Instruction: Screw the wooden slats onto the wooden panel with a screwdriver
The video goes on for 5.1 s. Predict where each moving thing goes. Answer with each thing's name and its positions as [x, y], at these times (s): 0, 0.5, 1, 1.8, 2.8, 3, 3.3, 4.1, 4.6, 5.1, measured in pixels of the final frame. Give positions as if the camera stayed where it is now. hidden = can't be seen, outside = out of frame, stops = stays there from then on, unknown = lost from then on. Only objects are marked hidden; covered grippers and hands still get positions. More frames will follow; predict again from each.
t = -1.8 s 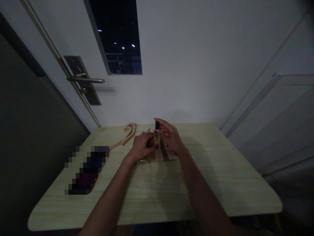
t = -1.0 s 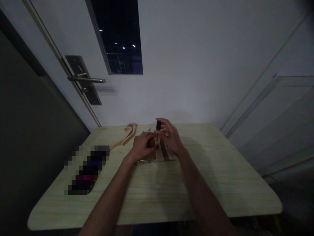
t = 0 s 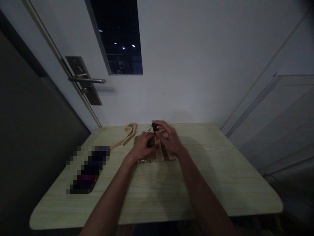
small black screwdriver: [155, 128] [157, 127] [161, 127] [157, 127] [158, 128] [157, 128] [158, 128] [157, 128] [158, 126] [159, 126]

